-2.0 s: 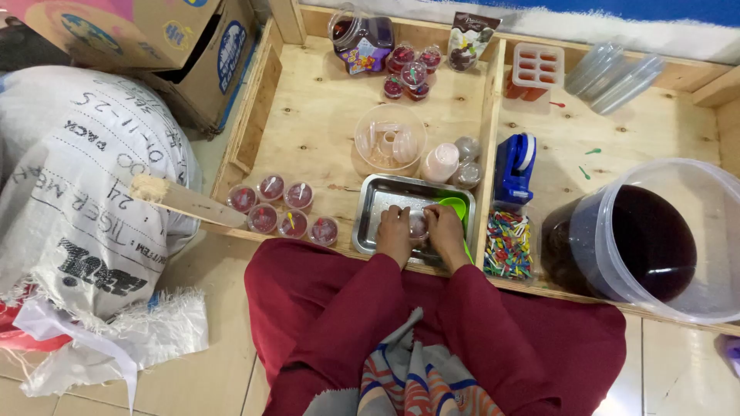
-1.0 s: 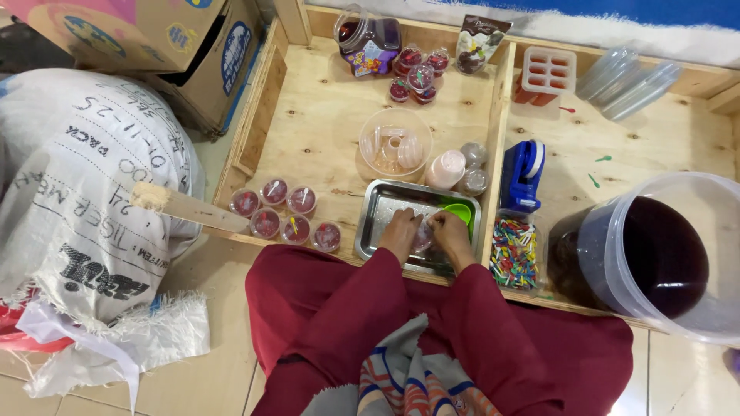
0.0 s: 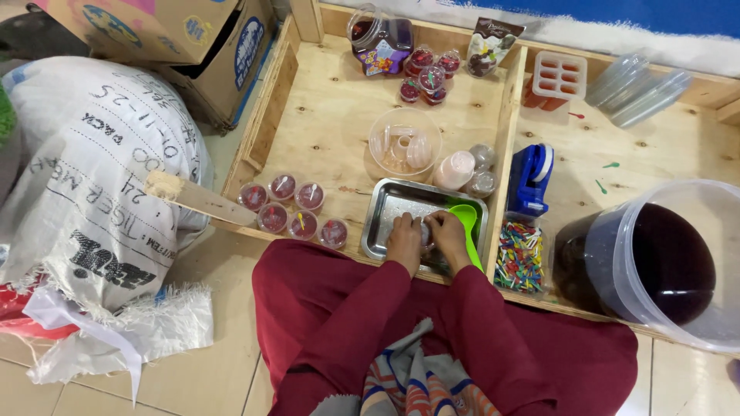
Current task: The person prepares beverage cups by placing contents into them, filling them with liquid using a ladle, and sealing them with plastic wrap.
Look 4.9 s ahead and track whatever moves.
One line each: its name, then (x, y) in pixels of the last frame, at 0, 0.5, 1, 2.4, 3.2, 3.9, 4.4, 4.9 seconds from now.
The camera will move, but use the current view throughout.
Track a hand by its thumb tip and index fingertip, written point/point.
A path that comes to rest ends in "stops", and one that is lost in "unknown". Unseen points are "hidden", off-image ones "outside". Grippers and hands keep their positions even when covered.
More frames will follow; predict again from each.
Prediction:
left hand: (426, 248)/(419, 220) (419, 233)/(419, 223) (418, 230)/(420, 222) (511, 242)/(521, 227) (515, 245)/(519, 221) (533, 238)/(533, 233) (535, 240)/(534, 235) (532, 241)/(529, 238)
right hand: (425, 216)/(426, 218) (425, 220)/(425, 219) (434, 227)/(432, 223) (531, 248)/(530, 242) (527, 241)/(529, 236) (523, 251)/(525, 246) stops

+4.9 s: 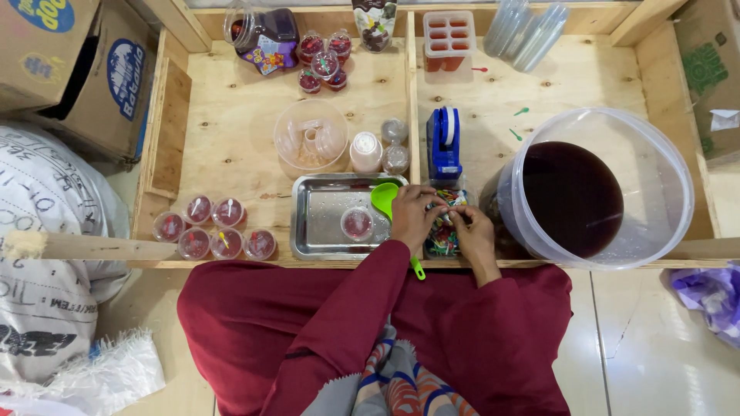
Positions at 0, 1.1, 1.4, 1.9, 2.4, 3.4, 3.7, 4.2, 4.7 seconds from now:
tiny red plastic spoon: (449, 209) (434, 209) (433, 209) (433, 210) (437, 208) (362, 221) (362, 218) (358, 210) (359, 206)
piece of clear tape: hidden hidden (454, 178) (452, 181) (451, 184) (387, 210) (365, 218) (360, 208) (358, 203)
left hand: (447, 205)/(444, 204) (438, 216)/(436, 216) (437, 213)/(435, 216) (437, 214)/(435, 215) (440, 212)/(437, 212) (358, 219)/(355, 218) (359, 218)/(355, 215) (357, 217)/(354, 209) (354, 213)/(356, 202)
right hand: (452, 214)/(450, 210) (454, 156)/(457, 161) (454, 177)/(452, 184) (453, 178)/(450, 181) (453, 182)/(452, 185) (370, 224)/(369, 220) (367, 225)/(368, 222) (365, 226)/(365, 222) (368, 223)/(367, 210)

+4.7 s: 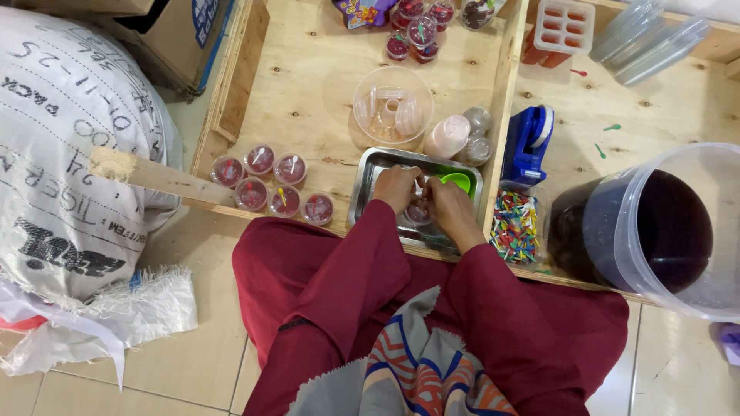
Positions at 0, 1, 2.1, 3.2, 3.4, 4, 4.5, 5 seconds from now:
tiny red plastic spoon: (421, 187) (420, 201) (420, 199) (422, 203) (422, 203) (423, 204) (426, 204) (418, 203)
left hand: (413, 193)/(418, 183) (417, 207)/(412, 199) (418, 203)/(413, 198) (419, 223)/(413, 186) (418, 218)/(412, 187) (415, 212)/(415, 191) (414, 221)/(414, 190) (418, 220)/(406, 182)

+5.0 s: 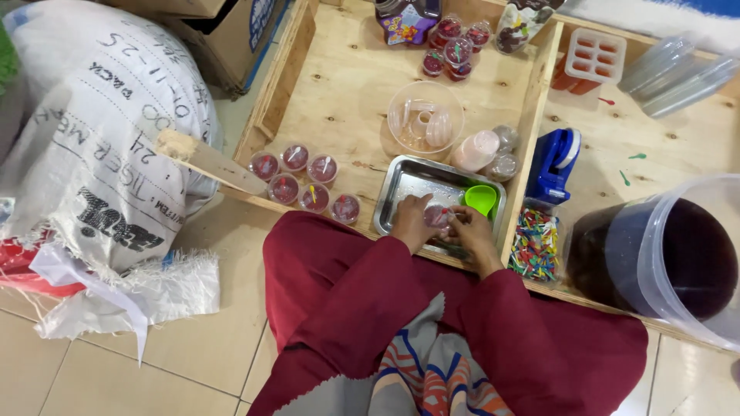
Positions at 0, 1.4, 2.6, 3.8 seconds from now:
lidded cup of red drink: (438, 218) (360, 179) (354, 177) (352, 179)
tiny red plastic spoon: (441, 216) (362, 176) (355, 174) (355, 177)
left hand: (439, 233)/(431, 196) (344, 195)/(340, 164) (345, 206)/(341, 168) (434, 235)/(439, 212)
right hand: (446, 214)/(449, 209) (370, 175)/(369, 167) (356, 202)/(363, 163) (441, 242)/(444, 223)

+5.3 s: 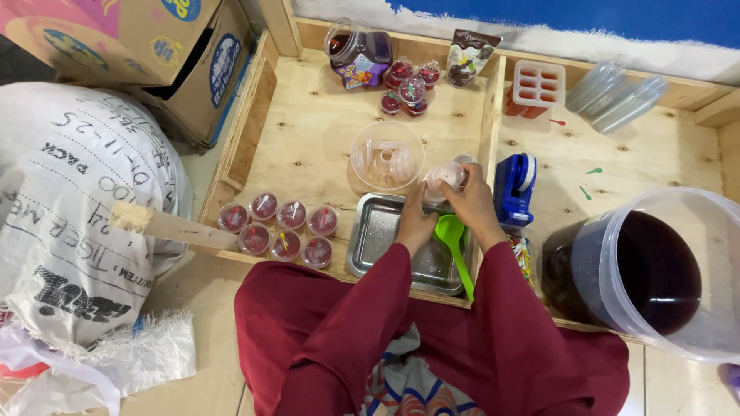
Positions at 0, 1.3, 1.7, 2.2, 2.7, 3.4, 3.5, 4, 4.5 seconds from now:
green plastic ladle: (456, 247) (450, 252) (445, 243) (588, 265) (655, 316) hidden hidden hidden hidden
small clear open cup: (442, 184) (423, 260) (424, 261) (416, 245) (695, 263) (683, 252) stops
left hand: (434, 216)/(425, 184) (432, 276)/(419, 236) (431, 278)/(420, 237) (435, 257)/(406, 224) (719, 297)/(698, 221) (690, 278)/(687, 222) (687, 278)/(683, 221) (685, 274)/(682, 218) (683, 273)/(682, 218)
right hand: (437, 182)/(461, 168) (471, 303)/(478, 285) (470, 269)/(471, 258) (661, 342)/(643, 316) (709, 346)/(692, 332) (643, 262)/(649, 265) (651, 276)/(658, 282) (631, 260)/(635, 260) (651, 271)/(653, 272)

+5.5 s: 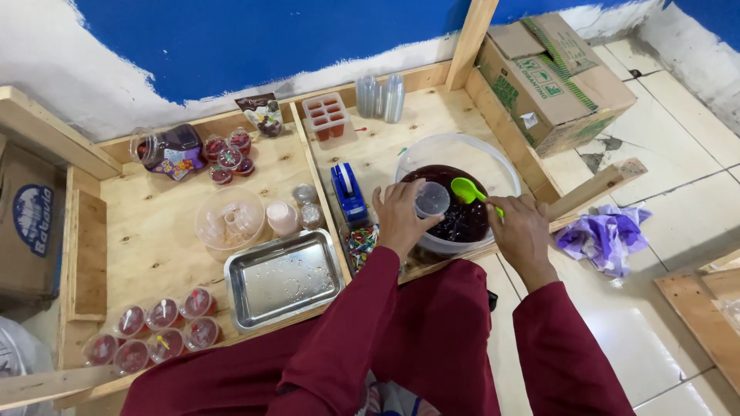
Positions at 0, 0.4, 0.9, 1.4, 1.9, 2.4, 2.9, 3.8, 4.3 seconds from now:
green plastic ladle: (474, 195) (489, 196) (482, 199) (460, 210) (474, 199) (491, 200) (487, 202) (475, 201) (482, 204)
right hand: (488, 206)/(487, 202) (537, 199)/(522, 198) (531, 214)/(516, 212) (490, 258)/(485, 254) (489, 213)/(488, 211) (539, 207)/(523, 207) (541, 218)/(526, 215) (499, 217)/(494, 217) (518, 212)/(511, 210)

